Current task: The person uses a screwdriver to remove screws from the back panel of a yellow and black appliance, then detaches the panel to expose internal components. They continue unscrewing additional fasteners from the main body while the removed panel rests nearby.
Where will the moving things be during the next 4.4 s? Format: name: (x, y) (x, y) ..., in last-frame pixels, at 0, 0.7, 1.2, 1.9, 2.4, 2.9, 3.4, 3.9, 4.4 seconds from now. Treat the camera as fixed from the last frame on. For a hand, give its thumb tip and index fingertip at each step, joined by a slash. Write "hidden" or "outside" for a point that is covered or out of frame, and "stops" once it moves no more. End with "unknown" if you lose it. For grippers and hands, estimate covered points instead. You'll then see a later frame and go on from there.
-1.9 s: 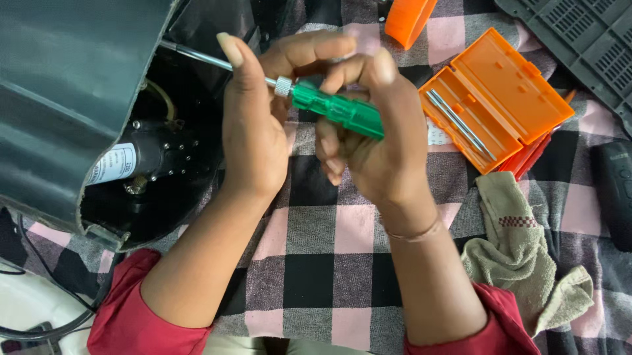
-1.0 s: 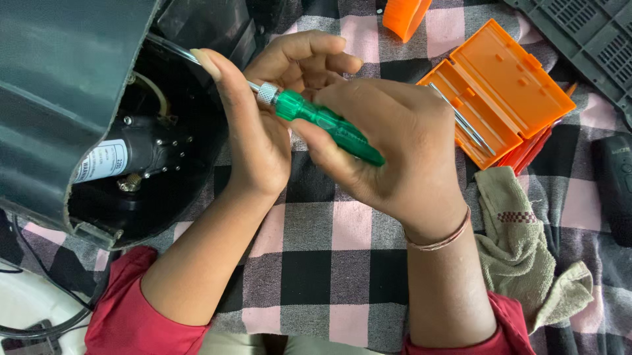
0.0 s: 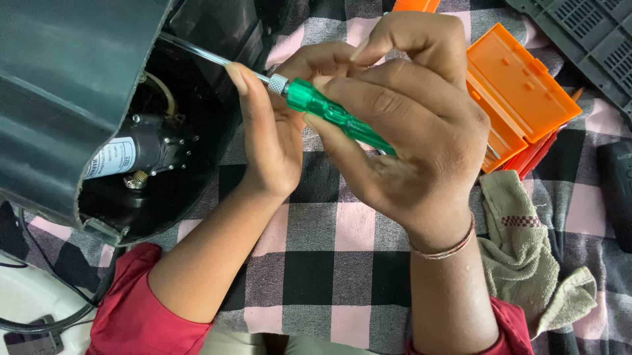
green-handled screwdriver: (336, 114) (317, 114) (352, 112) (362, 138) (369, 147) (365, 120) (355, 119) (350, 110) (349, 108)
steel screwdriver bit: (212, 57) (214, 60) (223, 66) (281, 31) (337, 37) (284, 32) (284, 12) (264, 6) (266, 15)
left hand: (221, 80)/(348, 75) (227, 60)/(332, 60) (249, 58)/(341, 74) (295, 70)/(362, 57) (346, 82)/(374, 77) (347, 94)/(350, 70) (325, 77)/(331, 50) (316, 78)/(322, 49) (316, 80)/(317, 45)
right hand: (303, 119)/(322, 88) (315, 95)/(315, 96) (334, 106)/(327, 121) (342, 113)/(325, 139) (365, 106)/(355, 93) (346, 130)/(365, 108) (344, 138)/(350, 121) (350, 138)/(368, 113) (358, 139)/(370, 112)

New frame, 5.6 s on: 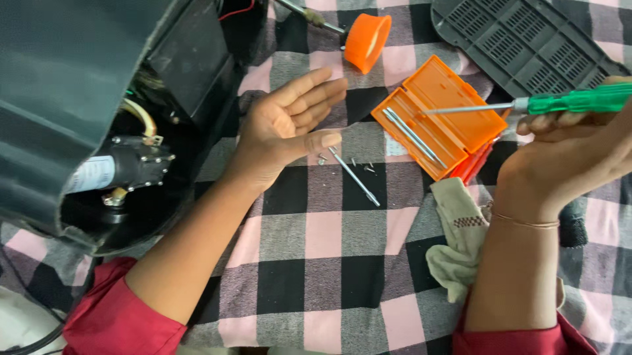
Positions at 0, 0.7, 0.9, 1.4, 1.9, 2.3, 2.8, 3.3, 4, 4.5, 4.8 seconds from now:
green-handled screwdriver: (578, 101) (566, 96) (503, 109) (420, 130) (457, 115) (456, 114) (447, 107) (441, 107) (420, 110) (402, 134) (401, 150)
steel screwdriver bit: (468, 108) (423, 91) stops
steel screwdriver bit: (354, 177) (354, 177) (354, 177) (360, 170) (376, 116) (382, 110) (364, 108) (362, 117) (357, 120) stops
left hand: (336, 143)/(329, 71) (341, 151)/(344, 106) (337, 174)/(344, 157) (342, 165)/(339, 159) (341, 130)/(339, 128) (340, 129)/(340, 127) (336, 129)/(348, 127) (336, 136)/(351, 129) (353, 143)/(356, 124) (361, 154)/(360, 137) (357, 161)/(364, 146)
right hand: outside/(584, 106) (625, 102)/(575, 95) (566, 99)/(519, 103) (440, 111)/(424, 119) (510, 98)/(469, 102) (507, 102)/(467, 107) (499, 101)/(467, 97) (482, 92)/(449, 99) (439, 92)/(425, 97) (394, 132)/(409, 120) (360, 165)/(377, 141)

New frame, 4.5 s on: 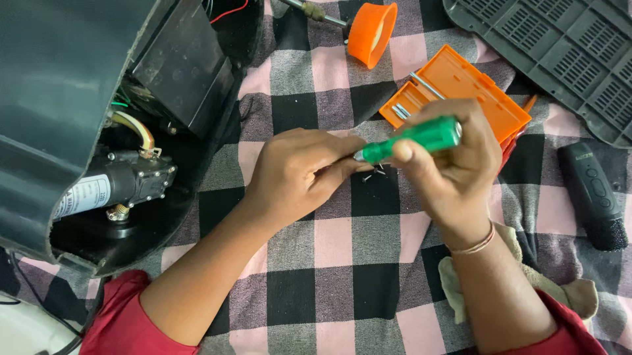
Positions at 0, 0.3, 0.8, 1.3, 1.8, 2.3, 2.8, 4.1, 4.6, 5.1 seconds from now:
green-handled screwdriver: (410, 141) (409, 159) (404, 161) (399, 144) (406, 150) (398, 165) (383, 170) (312, 141) (305, 157) (300, 161)
steel screwdriver bit: (344, 160) (342, 159) (339, 158) (336, 158) (328, 166) hidden hidden (225, 136) (217, 142) (217, 142)
left hand: (365, 163)/(363, 145) (361, 170)/(368, 154) (358, 169)/(368, 160) (356, 164)/(368, 149) (362, 170)/(369, 142) (347, 168)/(357, 151) (329, 172)/(337, 153) (219, 149)/(230, 118) (232, 144)/(252, 124) (242, 148)/(249, 123)
right hand: (400, 140)/(418, 125) (362, 179)/(380, 151) (356, 174)/(410, 86) (364, 158)/(405, 93) (366, 175)/(382, 142) (351, 181)/(366, 163) (355, 178)/(372, 152) (317, 137)/(311, 132) (283, 151)/(279, 151) (284, 175)/(277, 172)

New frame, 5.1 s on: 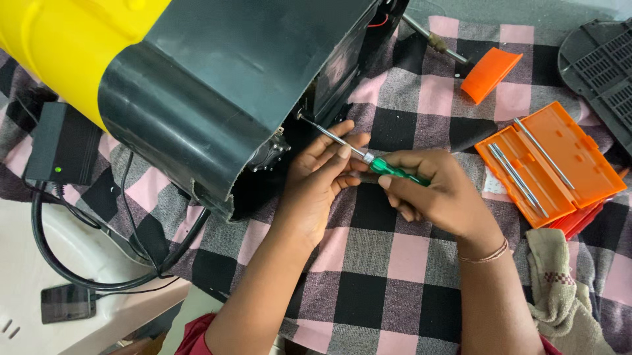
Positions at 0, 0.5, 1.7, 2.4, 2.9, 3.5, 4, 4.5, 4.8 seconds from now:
green-handled screwdriver: (397, 172) (387, 173) (397, 187) (381, 171) (394, 178) (394, 158) (408, 160) (401, 163) (382, 168)
left hand: (347, 147)/(351, 125) (348, 146)/(351, 124) (358, 146)/(366, 154) (356, 147)/(361, 159) (355, 146)/(356, 155) (363, 148)/(355, 156) (356, 154)/(364, 130) (364, 155)/(372, 136) (361, 149)/(374, 135)
right hand: (383, 180)/(371, 176) (377, 161)/(371, 173) (387, 165)/(361, 179) (371, 176)/(374, 149) (392, 154)/(377, 183) (383, 163)/(387, 140) (384, 162)/(388, 135) (381, 158)/(384, 157) (369, 169)/(382, 153)

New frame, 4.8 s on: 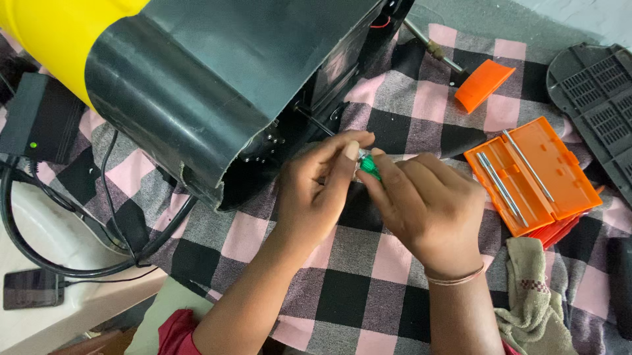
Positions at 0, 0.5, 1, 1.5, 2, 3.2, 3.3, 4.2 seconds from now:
green-handled screwdriver: (375, 171) (373, 164) (401, 138) (398, 112) (407, 107) (391, 169) (399, 178) (404, 166)
steel screwdriver bit: (324, 128) (321, 121) (361, 108) (369, 85) (385, 86) (347, 138) (354, 143) (353, 123)
left hand: (356, 150)/(369, 137) (355, 148)/(366, 135) outside/(298, 331) outside/(24, 282) (16, 333)/(45, 281) (62, 310)/(80, 273) outside/(150, 308) (358, 110)/(388, 124)
right hand: (363, 171)/(378, 156) (374, 154)/(369, 178) (389, 132)/(386, 131) (397, 116)/(396, 116) (409, 117)/(406, 115) (384, 175)/(394, 159) (389, 178)/(401, 164) (410, 161)/(398, 183)

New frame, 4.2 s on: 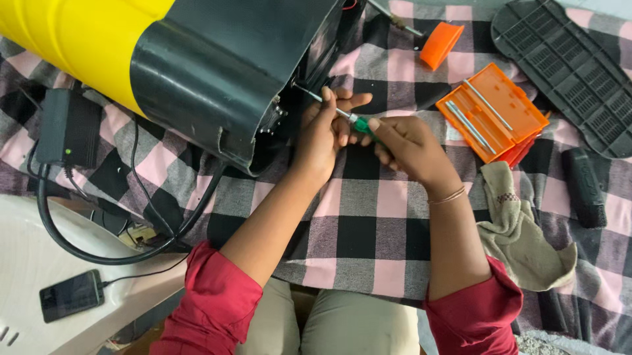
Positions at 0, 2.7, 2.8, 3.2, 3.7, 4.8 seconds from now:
green-handled screwdriver: (367, 128) hidden hidden hidden (352, 132) (359, 132)
steel screwdriver bit: (322, 101) hidden hidden (356, 93) (318, 104) (321, 103)
left hand: (324, 89)/(350, 99) (341, 93)/(363, 107) (340, 93)/(363, 106) (308, 272)/(314, 224) outside/(61, 306) (68, 324)/(61, 285)

